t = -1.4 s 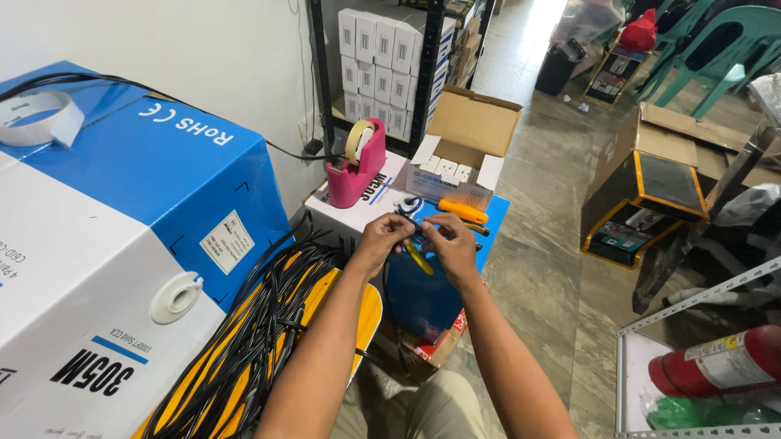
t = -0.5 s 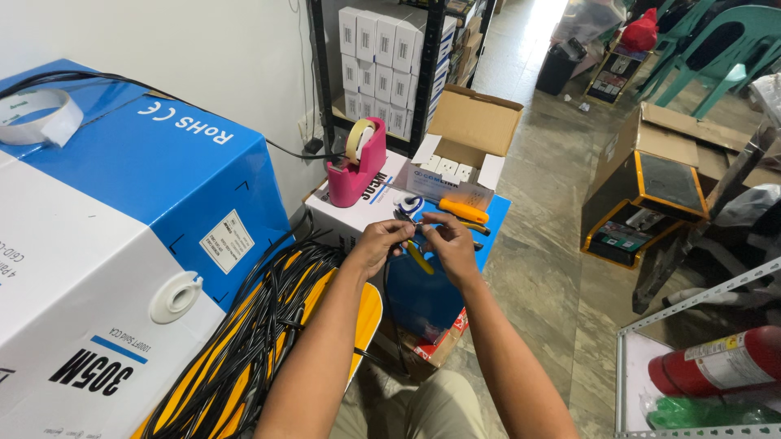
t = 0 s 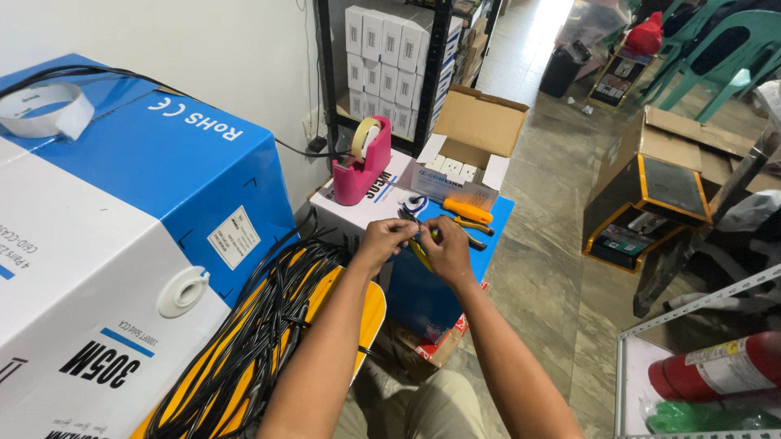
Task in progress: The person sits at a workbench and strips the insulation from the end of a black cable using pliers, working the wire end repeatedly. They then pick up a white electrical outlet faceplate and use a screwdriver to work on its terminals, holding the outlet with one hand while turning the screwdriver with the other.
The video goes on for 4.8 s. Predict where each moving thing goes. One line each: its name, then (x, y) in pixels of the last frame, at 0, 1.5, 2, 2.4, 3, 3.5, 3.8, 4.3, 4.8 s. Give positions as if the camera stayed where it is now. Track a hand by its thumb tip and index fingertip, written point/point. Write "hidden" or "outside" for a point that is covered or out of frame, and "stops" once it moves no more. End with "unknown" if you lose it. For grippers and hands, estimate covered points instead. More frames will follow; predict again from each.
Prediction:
black cable with stripped end: (393, 259) (393, 276) stops
left hand: (416, 230)/(417, 230) (419, 225)/(424, 228) (418, 225)/(423, 227) (423, 228)/(427, 230) (417, 230)/(418, 236) (421, 234)/(423, 238) (430, 244)/(431, 240) (423, 233)/(427, 235) (427, 234)/(431, 236)
right hand: (422, 230)/(428, 230) (433, 235)/(431, 228) (438, 232)/(440, 231) (432, 233)/(439, 234) (428, 240)/(419, 226) (441, 240)/(427, 233) (441, 238)/(441, 239) (437, 244)/(435, 232) (447, 239)/(443, 236)

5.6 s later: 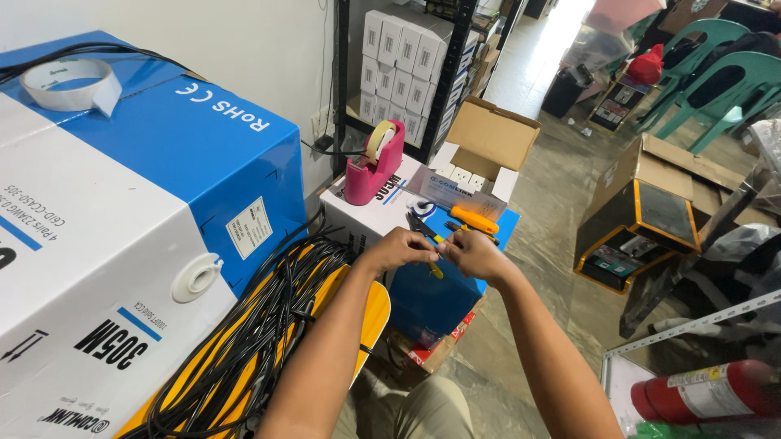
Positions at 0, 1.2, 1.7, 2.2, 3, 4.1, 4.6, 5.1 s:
black cable with stripped end: (394, 283) (395, 277) (390, 281) (395, 278) (397, 282) (409, 290) (399, 280) (397, 275)
left hand: (435, 257)/(435, 255) (421, 231)/(426, 229) (422, 235)/(424, 231) (412, 225)/(415, 220) (422, 232)/(425, 230) (427, 235)/(427, 243) (424, 230)/(427, 226) (420, 224)/(424, 224)
right hand: (440, 246)/(448, 257) (442, 232)/(437, 226) (433, 228)/(430, 233) (452, 226)/(441, 229) (433, 231)/(429, 237) (439, 233)/(436, 237) (435, 231)/(432, 231) (441, 229)/(439, 234)

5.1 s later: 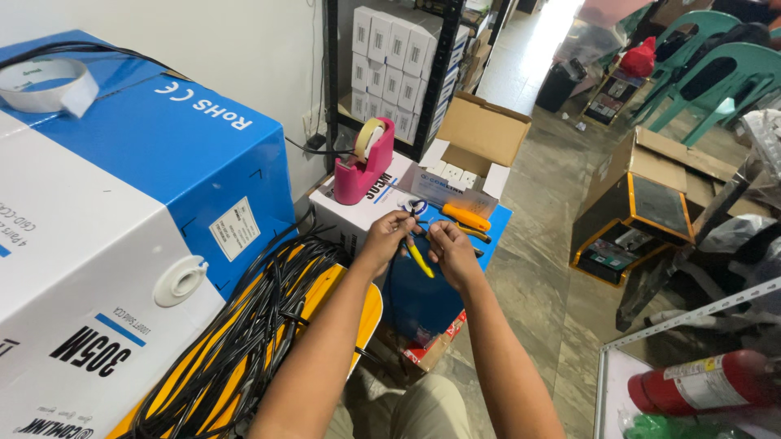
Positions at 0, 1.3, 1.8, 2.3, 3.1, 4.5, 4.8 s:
black cable with stripped end: (392, 273) (414, 267) stops
left hand: (414, 222)/(418, 221) (411, 215)/(420, 204) (413, 216)/(416, 208) (415, 217)/(417, 209) (421, 214)/(421, 210) (407, 205)/(409, 209) (412, 207)/(409, 202)
right hand: (435, 226)/(433, 231) (417, 241)/(420, 235) (416, 240)/(420, 233) (417, 240)/(417, 233) (411, 243)/(412, 248) (410, 247)/(408, 245) (413, 239)/(415, 240)

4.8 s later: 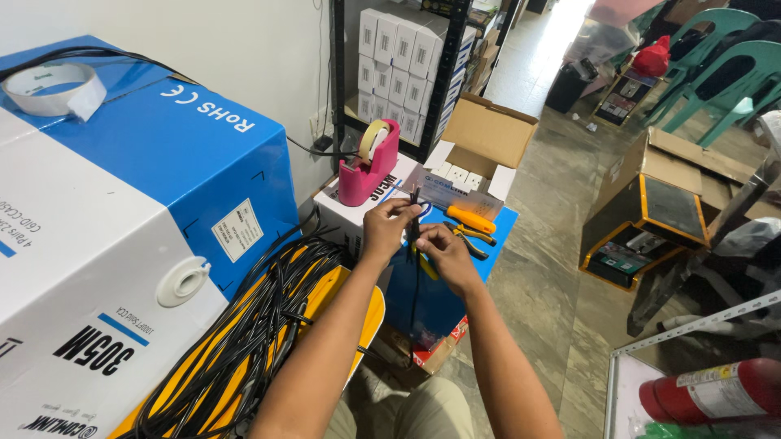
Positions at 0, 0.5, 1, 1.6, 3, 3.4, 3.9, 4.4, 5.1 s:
black cable with stripped end: (417, 273) (422, 275) (418, 275) (420, 276) (395, 279) (392, 281) (397, 276) (404, 291) (403, 294)
left hand: (418, 208)/(414, 204) (408, 199)/(403, 195) (409, 198)/(404, 196) (409, 198)/(417, 202) (420, 220)/(421, 227) (427, 224)/(426, 230) (421, 217)/(420, 224) (421, 219)/(420, 228) (415, 222)/(414, 233)
right hand: (419, 241)/(420, 242) (416, 243)/(418, 245) (414, 241)/(416, 242) (417, 243)/(415, 244) (440, 225)/(437, 228) (443, 229)/(442, 232) (461, 208)/(459, 213) (455, 181)/(457, 169) (453, 193)/(457, 184)

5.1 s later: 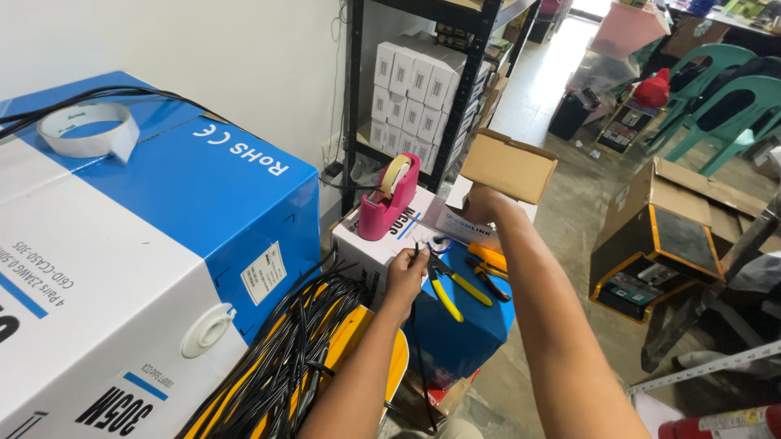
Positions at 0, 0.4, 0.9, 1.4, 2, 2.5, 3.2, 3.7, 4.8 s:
right hand: (464, 222)/(468, 213) (460, 214)/(457, 204) (474, 211)/(461, 197) (472, 214)/(469, 207) (466, 209)/(464, 207) (467, 209)/(459, 199) (478, 199)/(471, 193) (479, 202)/(466, 197) (476, 215)/(463, 199)

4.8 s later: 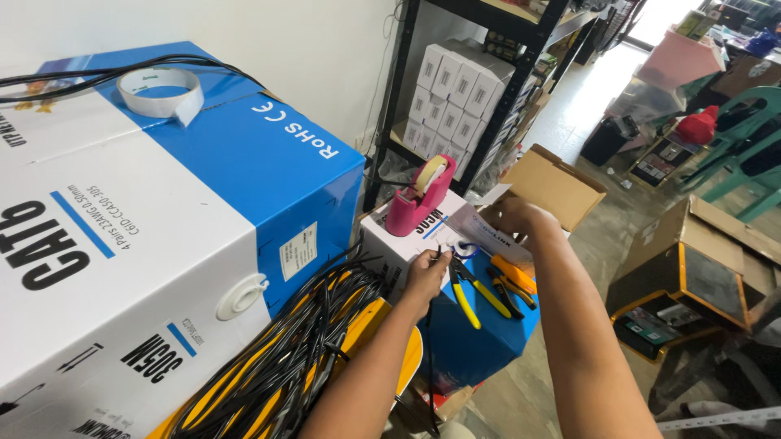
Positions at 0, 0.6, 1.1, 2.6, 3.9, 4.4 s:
black cable with stripped end: (430, 327) (427, 323) (428, 322) (426, 319) (410, 236) (403, 237)
white electrical outlet: hidden hidden (494, 212) (497, 203) (482, 246) (470, 242)
left hand: (449, 252)/(445, 264) (448, 254)/(445, 265) (448, 254)/(443, 265) (447, 255)/(442, 265) (417, 235)/(412, 222) (412, 246)/(407, 246)
right hand: (499, 228)/(489, 211) (495, 215)/(494, 205) (509, 193)/(510, 186) (511, 185)/(512, 184) (480, 269)/(497, 257) (468, 271)/(474, 254)

